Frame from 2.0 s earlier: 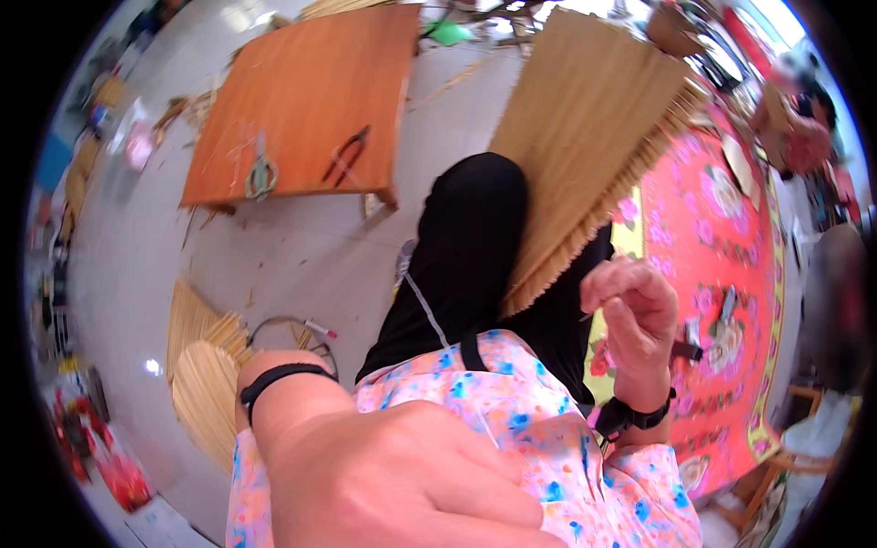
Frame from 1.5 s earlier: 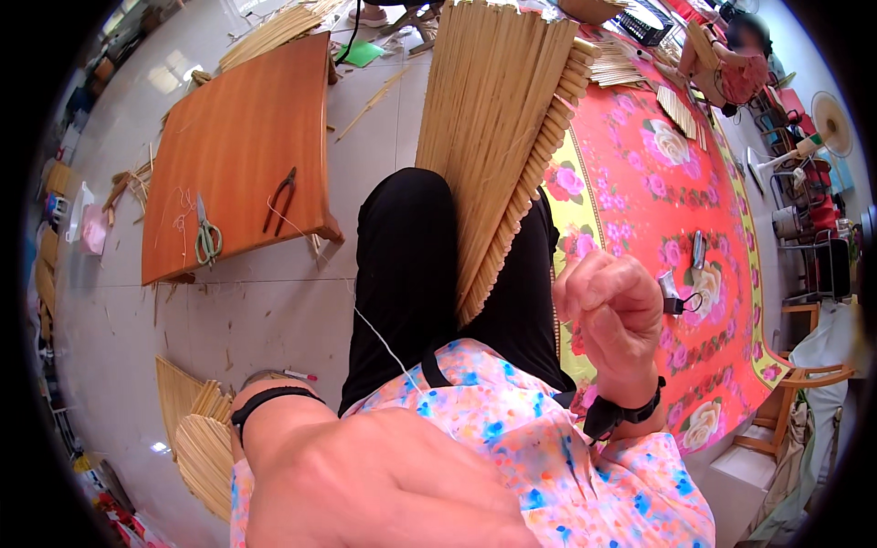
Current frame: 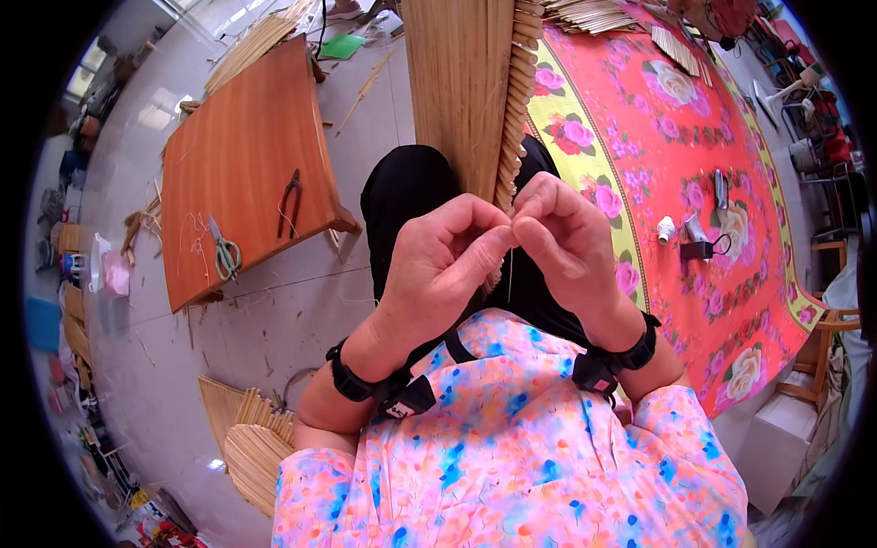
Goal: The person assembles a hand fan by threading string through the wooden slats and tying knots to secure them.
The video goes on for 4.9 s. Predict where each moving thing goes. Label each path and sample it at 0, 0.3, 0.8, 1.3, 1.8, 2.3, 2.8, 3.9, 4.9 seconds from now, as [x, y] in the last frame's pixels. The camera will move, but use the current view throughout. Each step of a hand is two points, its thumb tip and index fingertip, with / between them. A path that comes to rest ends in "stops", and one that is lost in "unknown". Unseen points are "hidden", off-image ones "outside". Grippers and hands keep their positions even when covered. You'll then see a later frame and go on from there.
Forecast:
white string: [511, 253] [506, 223] [496, 213] [503, 219] [508, 214] [508, 251] [509, 259] [502, 215] [381, 291]
left hand: [510, 231]/[505, 236] [495, 221]/[493, 227] [483, 216]/[477, 212] [495, 224]/[490, 223] [497, 216]/[494, 209] [503, 218]/[501, 221] [512, 223]/[501, 228] [495, 221]/[487, 221] [505, 220]/[496, 222]
right hand: [513, 227]/[518, 228] [540, 203]/[538, 209] [492, 231]/[499, 229] [497, 232]/[501, 229] [496, 230]/[504, 227] [512, 224]/[513, 204] [514, 215]/[528, 215] [501, 226]/[506, 222] [503, 226]/[516, 226]

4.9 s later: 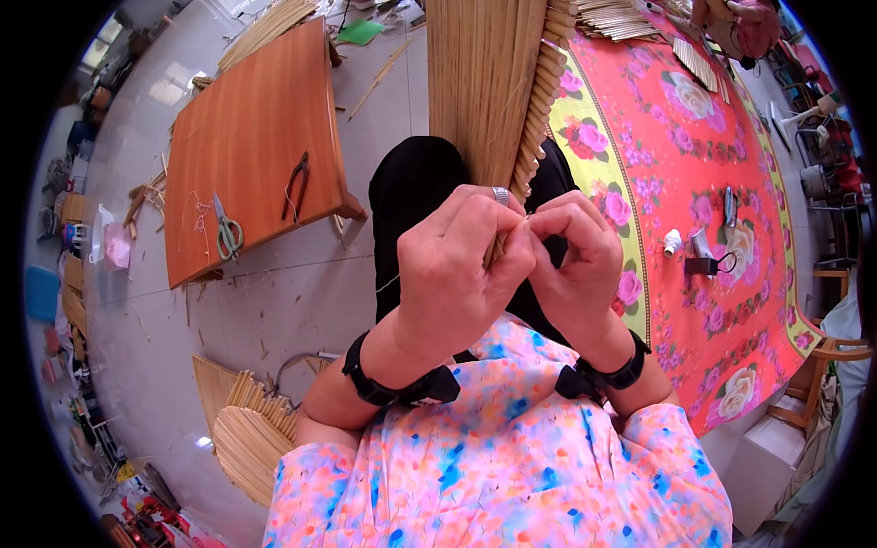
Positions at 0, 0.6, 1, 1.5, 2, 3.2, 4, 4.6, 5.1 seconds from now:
white string: [386, 284] [388, 285] [522, 220] [392, 284] [385, 279] [385, 276] [383, 283] [396, 281] [395, 280]
left hand: [520, 221]/[512, 222] [517, 225]/[509, 221] [516, 225]/[510, 224] [521, 224]/[515, 223] [524, 222]/[519, 214] [542, 233]/[538, 239] [507, 223]/[500, 223] [517, 222]/[509, 222] [519, 222]/[509, 221]
right hand: [516, 227]/[529, 228] [515, 227]/[528, 225] [516, 225]/[527, 224] [520, 226]/[531, 225] [519, 233]/[526, 225] [552, 224]/[562, 233] [509, 231]/[520, 231] [515, 226]/[527, 228] [516, 227]/[526, 230]

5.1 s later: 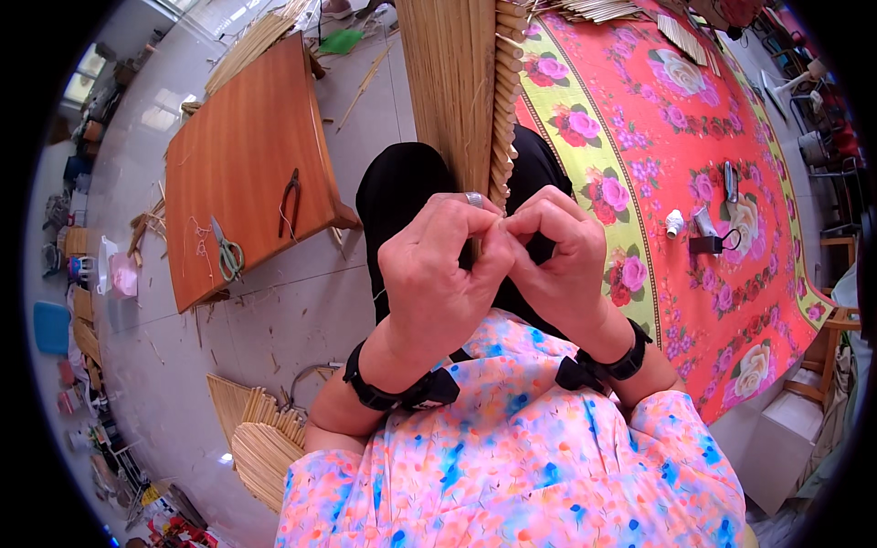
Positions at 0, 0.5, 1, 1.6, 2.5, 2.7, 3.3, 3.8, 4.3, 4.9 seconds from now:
white string: [380, 295] [377, 294] [376, 277] [374, 279] [374, 321] [374, 336] [311, 388] [435, 276] [505, 216] [505, 262]
left hand: [497, 225]/[485, 225] [497, 223]/[487, 225] [508, 221]/[503, 219] [503, 226]/[494, 228] [515, 311]/[503, 311] outside outside [514, 348]/[519, 363] [496, 220]/[496, 216] [506, 232]/[505, 233]

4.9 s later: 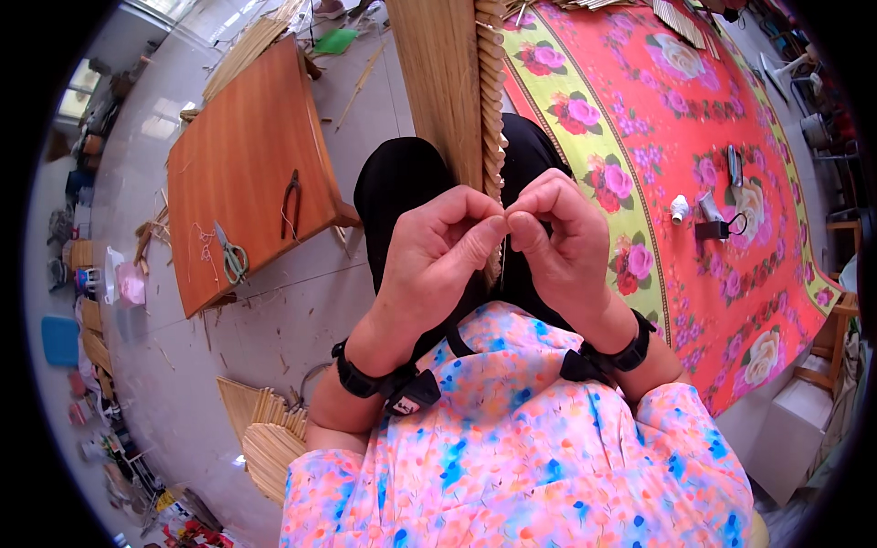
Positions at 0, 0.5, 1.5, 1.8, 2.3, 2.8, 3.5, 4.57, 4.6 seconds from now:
white string: [502, 253] [488, 204] [498, 205] stops
left hand: [501, 223]/[500, 224] [476, 208]/[474, 210] [492, 209]/[484, 208] stops
right hand: [503, 215]/[513, 214] [479, 233]/[484, 222] [493, 217]/[497, 213] stops

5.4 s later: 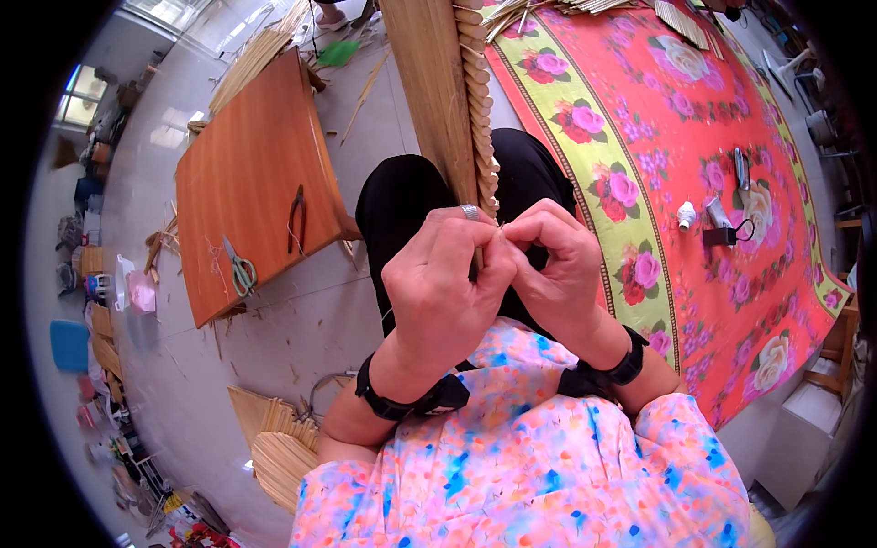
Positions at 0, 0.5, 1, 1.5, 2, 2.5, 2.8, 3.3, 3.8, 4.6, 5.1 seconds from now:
white string: [499, 229] [499, 225] [499, 225] [498, 226] [498, 226] [499, 225] [499, 224] [491, 236] [493, 251] [455, 233] [264, 314]
left hand: [496, 236]/[485, 239] [491, 231]/[484, 234] [491, 229]/[484, 232] [490, 232]/[483, 236] [490, 230]/[485, 236] [493, 231]/[484, 232] [491, 231]/[484, 228] [484, 244]/[483, 247] [483, 258]/[490, 267] [409, 246]/[400, 236] [164, 195]/[187, 189]

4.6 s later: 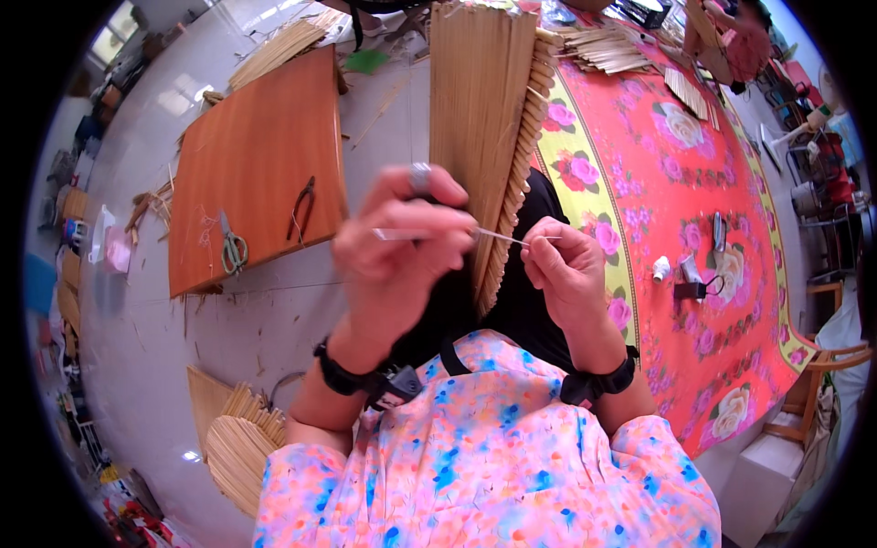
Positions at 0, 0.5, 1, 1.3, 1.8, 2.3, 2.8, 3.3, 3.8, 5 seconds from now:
white string: [491, 234] [346, 249] [370, 168] [319, 209] [381, 246] [333, 253] [450, 241] [276, 237] [435, 239] [313, 243]
left hand: [463, 232]/[463, 220] [292, 105]/[317, 111] [94, 99]/[109, 99] [100, 203]/[106, 198] [203, 185]/[188, 185] [461, 295]/[464, 236] [407, 240]/[408, 236] [425, 223]/[422, 219] [401, 237]/[406, 218] [468, 245]/[479, 244]
right hand: [533, 239]/[526, 246] [548, 247]/[541, 203] [529, 235]/[515, 253] [616, 269]/[609, 277] [552, 272]/[546, 267] [462, 279]/[448, 267] [519, 251]/[523, 245] [483, 259]/[470, 185] [489, 249]/[484, 242] [482, 238]/[481, 223]

